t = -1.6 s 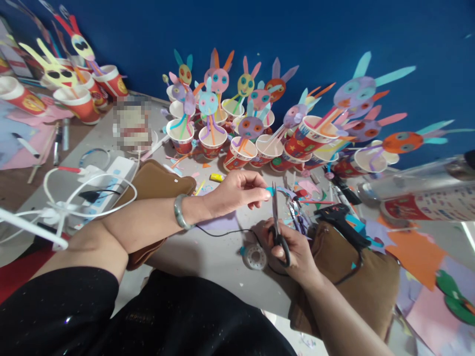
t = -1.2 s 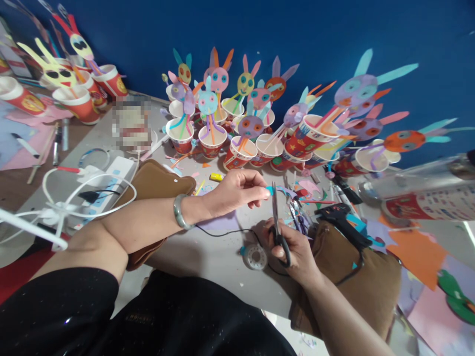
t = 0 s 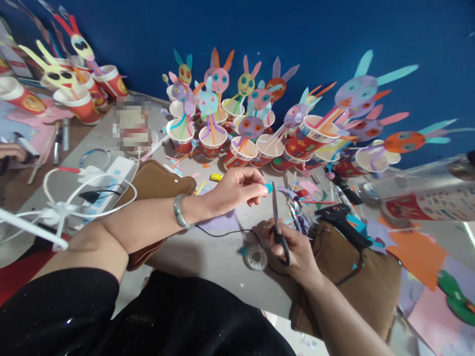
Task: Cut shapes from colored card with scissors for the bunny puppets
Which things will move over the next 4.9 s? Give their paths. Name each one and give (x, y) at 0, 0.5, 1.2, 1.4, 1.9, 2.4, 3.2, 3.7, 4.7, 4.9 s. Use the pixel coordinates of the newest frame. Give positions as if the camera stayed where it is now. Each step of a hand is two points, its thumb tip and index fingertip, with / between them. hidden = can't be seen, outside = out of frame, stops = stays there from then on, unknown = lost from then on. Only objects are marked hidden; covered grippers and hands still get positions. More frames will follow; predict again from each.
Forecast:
black-handled scissors: (277, 223) (288, 217) stops
small turquoise card piece: (269, 187) (267, 184) (214, 244) (194, 246) (180, 239) stops
left hand: (269, 189)/(263, 192) (266, 183)/(261, 187) (213, 235)/(216, 232) (192, 243)/(194, 244) (181, 233)/(182, 240) (220, 223)/(225, 229) (248, 248)/(247, 247) (247, 244)/(244, 246) (248, 243)/(244, 245) (247, 236)/(243, 239)
right hand: (274, 250)/(275, 248) (280, 238)/(279, 241) (270, 231)/(274, 236) (267, 232)/(273, 237) (268, 231)/(274, 238) (267, 232)/(273, 236) (271, 229)/(273, 235) stops

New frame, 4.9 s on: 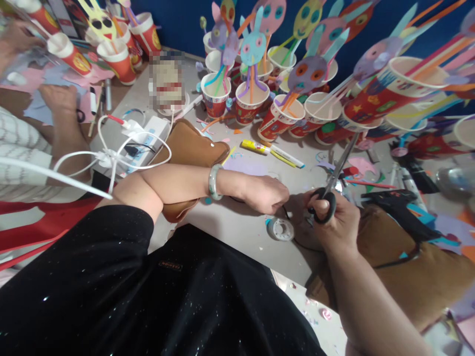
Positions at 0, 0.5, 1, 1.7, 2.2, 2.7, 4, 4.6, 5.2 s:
black-handled scissors: (330, 188) (329, 189) (324, 198) (304, 204) (322, 193) (332, 192) (342, 194) (356, 193) (343, 191)
small turquoise card piece: (268, 222) hidden hidden hidden (289, 203) (293, 200) (299, 194) (313, 189) (321, 174)
left hand: (276, 207)/(270, 209) (277, 216)/(270, 218) (277, 215)/(270, 217) (279, 214)/(274, 216) (289, 199)/(287, 199) (293, 195)/(288, 196) (299, 193)/(293, 194) (325, 199)/(306, 195) (330, 181)/(311, 180)
right hand: (313, 197)/(310, 209) (312, 198)/(308, 209) (289, 213)/(307, 209) (284, 215)/(302, 203) (285, 208)/(306, 194) (287, 202)/(305, 193) (296, 193)/(315, 202) (305, 193)/(322, 202) (309, 195)/(316, 202)

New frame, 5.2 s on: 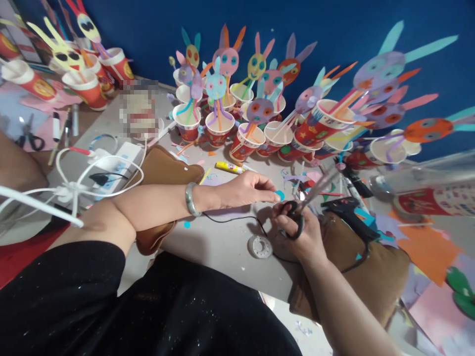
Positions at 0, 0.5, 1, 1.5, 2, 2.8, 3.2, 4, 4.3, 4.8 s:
black-handled scissors: (301, 207) (283, 207) stops
small turquoise card piece: (280, 195) (280, 185) (282, 188) (282, 188) (282, 188) (281, 186) stops
left hand: (288, 201)/(275, 198) (290, 192)/(274, 188) (290, 193)/(275, 190) (290, 193)/(275, 191) (290, 194)/(274, 190) (290, 192)/(273, 189) (289, 191)/(272, 188) (285, 189)/(272, 186) (282, 187)/(272, 185) (288, 191)/(274, 188)
right hand: (274, 212)/(282, 217) (269, 228)/(268, 219) (269, 225)/(268, 220) (268, 223)/(269, 221) (267, 222)/(269, 221) (268, 221)/(270, 222) (267, 220)/(271, 223) (265, 219)/(271, 224) stops

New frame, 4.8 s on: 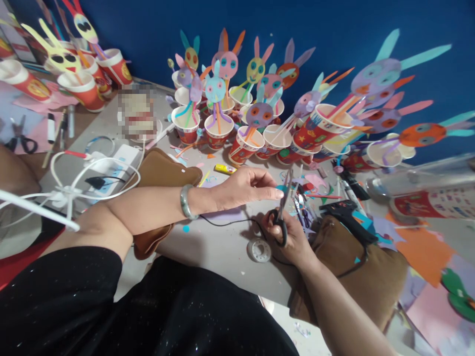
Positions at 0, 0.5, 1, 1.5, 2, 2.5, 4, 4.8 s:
left hand: (288, 196)/(274, 192) (285, 194)/(271, 190) (284, 192)/(271, 189) (286, 190)/(271, 188) (285, 193)/(270, 189) (283, 190)/(270, 188) stops

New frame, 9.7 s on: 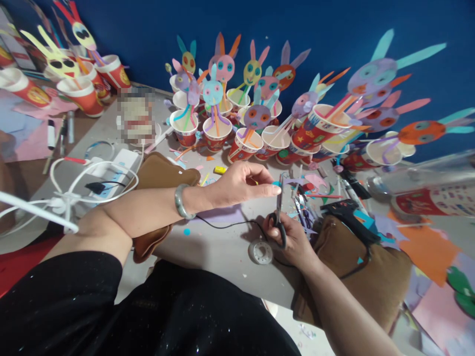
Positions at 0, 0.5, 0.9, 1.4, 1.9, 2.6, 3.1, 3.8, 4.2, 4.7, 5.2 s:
left hand: (286, 190)/(270, 190) (278, 194)/(268, 193) (277, 192)/(267, 191) (276, 190)/(268, 190) (278, 180)/(267, 188) (277, 193)/(268, 192) (278, 192)/(268, 190) (280, 174)/(266, 187) (279, 191)/(269, 189) (275, 189)/(268, 189) (274, 187)/(267, 187)

